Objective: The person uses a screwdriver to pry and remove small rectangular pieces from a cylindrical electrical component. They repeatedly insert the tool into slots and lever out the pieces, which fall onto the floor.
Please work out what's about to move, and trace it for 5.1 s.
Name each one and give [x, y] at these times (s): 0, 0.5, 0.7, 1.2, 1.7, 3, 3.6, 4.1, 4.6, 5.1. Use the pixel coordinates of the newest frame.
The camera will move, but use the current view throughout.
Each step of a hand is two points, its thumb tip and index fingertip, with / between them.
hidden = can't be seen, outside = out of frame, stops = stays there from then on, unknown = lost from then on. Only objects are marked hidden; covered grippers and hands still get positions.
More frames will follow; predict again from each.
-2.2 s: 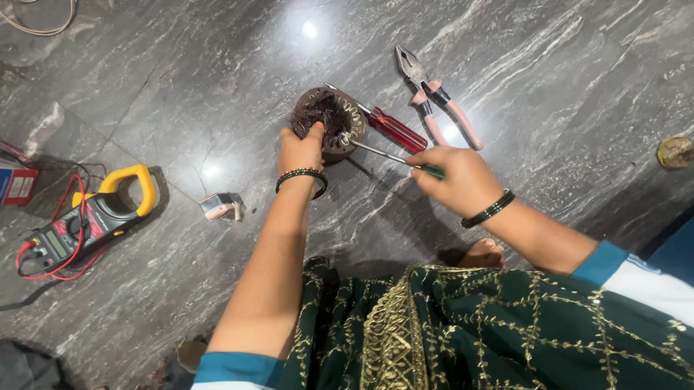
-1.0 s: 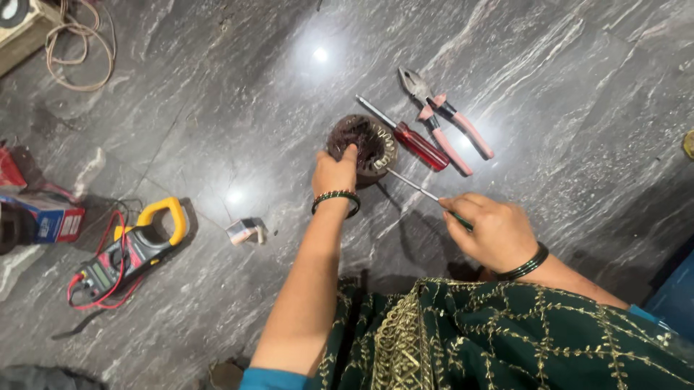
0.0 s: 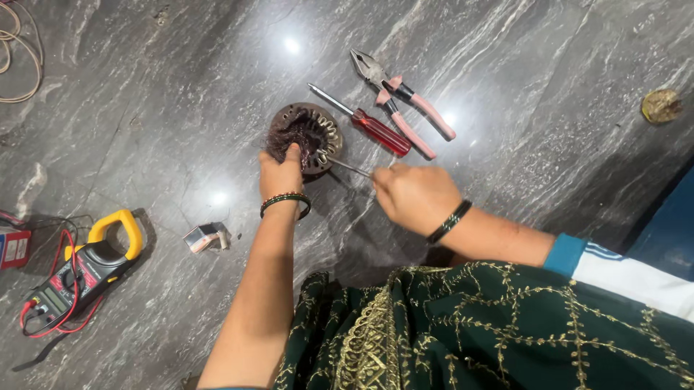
motor stator with copper windings: [306, 138] [292, 138] [297, 137] [297, 136] [316, 142] [316, 139] [313, 139] stops
green-handled screwdriver: [372, 177] [356, 155] [363, 164] [367, 172] [360, 168] [364, 172] [380, 180] [379, 183] [382, 176] [369, 171]
left hand: [294, 141]/[262, 146] [282, 142]/[264, 152] [285, 137]/[274, 152] [285, 134]/[270, 148] [306, 141]/[289, 146] [304, 133]/[280, 143] [302, 135]/[287, 150] stops
right hand: [379, 185]/[383, 181] [365, 154]/[363, 152] [373, 177]/[368, 169] [381, 188]/[375, 177] [355, 169]/[350, 160] [375, 196]/[371, 180] [396, 197]/[387, 184] [391, 204]/[386, 189] [401, 196]/[392, 183] [381, 193]/[378, 177]

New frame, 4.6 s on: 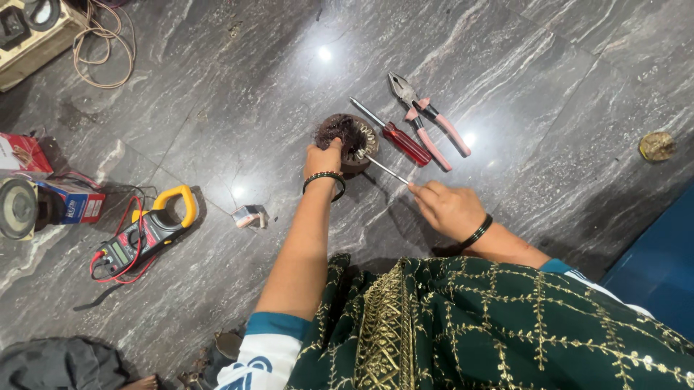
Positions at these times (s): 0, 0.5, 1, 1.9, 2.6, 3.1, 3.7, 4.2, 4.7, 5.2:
motor stator with copper windings: [347, 143] [344, 140] [341, 140] [337, 139] [333, 140] [335, 144] [338, 150] stops
green-handled screwdriver: [403, 181] [393, 175] [395, 165] [390, 170] [391, 166] [388, 154] [391, 114] stops
left hand: [338, 139]/[322, 150] [337, 137]/[323, 147] [333, 134]/[319, 148] [328, 135]/[308, 142] [323, 136]/[308, 147] [325, 140]/[311, 150] [329, 144]/[323, 158] [328, 142]/[326, 159] [326, 140]/[322, 155] [325, 138]/[329, 159]
right hand: [418, 200]/[412, 188] [401, 195]/[400, 182] [407, 177]/[404, 168] [404, 187]/[399, 175] [403, 177]/[397, 167] [399, 159]/[394, 150] [360, 181]/[354, 157] [360, 179]/[354, 153] [363, 174]/[353, 149] [366, 178]/[354, 161]

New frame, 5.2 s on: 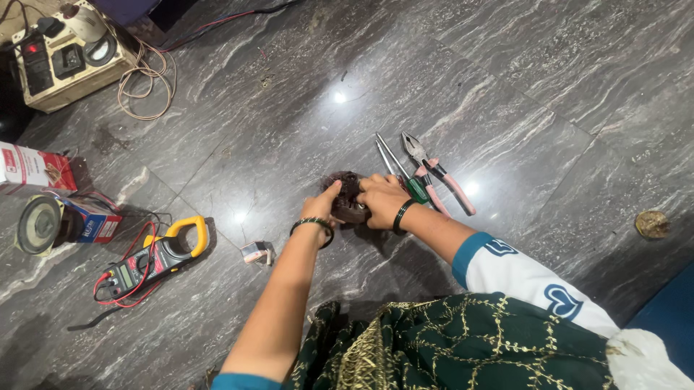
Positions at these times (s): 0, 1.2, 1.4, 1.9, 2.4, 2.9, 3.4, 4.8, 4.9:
motor stator with copper windings: [347, 197] [354, 185] [356, 182] [357, 180] [357, 182] [358, 179] [351, 174] [340, 173] [339, 172]
green-handled screwdriver: [402, 170] [402, 170] [402, 170] [388, 157] [399, 222] [392, 227] [387, 219] [373, 220] [371, 216]
left hand: [338, 184]/[339, 203] [335, 184]/[332, 194] [341, 185]/[333, 192] [347, 182]/[332, 183] [348, 182]/[336, 183] [350, 179]/[334, 182] [345, 175]/[330, 179] [334, 174]/[319, 180] [333, 172]/[319, 178]
right hand: [373, 225]/[363, 208] [390, 202]/[396, 175] [403, 186]/[403, 167] [405, 162]/[395, 155] [410, 233]/[410, 225] [403, 246]/[402, 236] [398, 238]/[397, 225] [393, 243]/[381, 221] [392, 241]/[381, 219]

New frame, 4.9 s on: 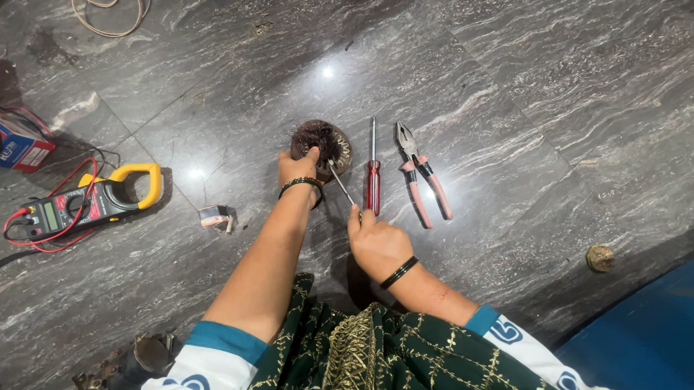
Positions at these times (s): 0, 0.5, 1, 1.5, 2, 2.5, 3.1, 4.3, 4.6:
green-handled screwdriver: [352, 203] [359, 177] [355, 177] [353, 200] [356, 183] [362, 193] stops
right hand: [366, 231]/[359, 207] [365, 176]/[363, 176] [363, 182]/[359, 180] [373, 227]/[362, 201] [366, 186]/[360, 182] [372, 218]/[366, 199] [374, 221]/[364, 197] [373, 218]/[369, 198] [368, 219]/[365, 203]

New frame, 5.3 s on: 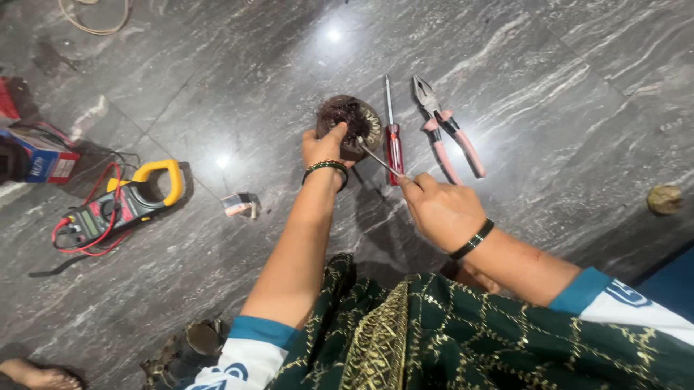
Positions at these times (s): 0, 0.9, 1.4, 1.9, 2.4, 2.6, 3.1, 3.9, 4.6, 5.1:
motor stator with copper windings: [350, 126] [343, 124] stops
green-handled screwdriver: [397, 174] [391, 163] [392, 157] [384, 168] [390, 165] [388, 163] [388, 163] [366, 164] [405, 171] [418, 188]
left hand: [343, 122]/[328, 128] [338, 123]/[320, 127] [336, 127]/[320, 128] [332, 125]/[315, 129] [330, 122]/[315, 125] [330, 122]/[314, 126] [329, 121]/[313, 126] [335, 124]/[319, 128] [338, 124]/[328, 133] [328, 122]/[337, 127]
right hand: [412, 196]/[405, 179] [403, 176]/[397, 166] [408, 173]/[402, 163] [405, 190]/[396, 174] [405, 183]/[394, 165] [404, 182]/[394, 165] [403, 185]/[394, 166] [359, 170]/[358, 160] [416, 198]/[415, 174] [362, 155]/[359, 128]

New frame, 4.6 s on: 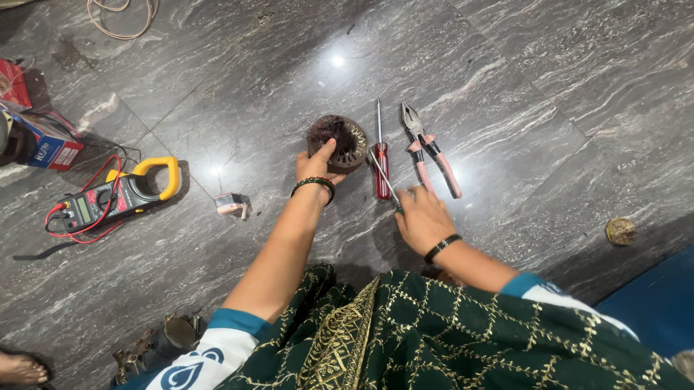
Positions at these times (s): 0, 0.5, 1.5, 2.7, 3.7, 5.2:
green-handled screwdriver: [389, 186] [400, 203] stops
red-handled screwdriver: [381, 149] [381, 149] [381, 149] [382, 151] [399, 155] [381, 148]
left hand: [332, 139]/[322, 147] [323, 137]/[330, 142] [318, 130]/[326, 136] [336, 155]/[330, 116] [337, 159]/[333, 118] [343, 155]/[338, 124]
right hand: [397, 213]/[398, 190] [351, 169]/[351, 144] [354, 163]/[345, 134] [374, 192]/[377, 176] [407, 169]/[406, 155] [391, 152]/[385, 147]

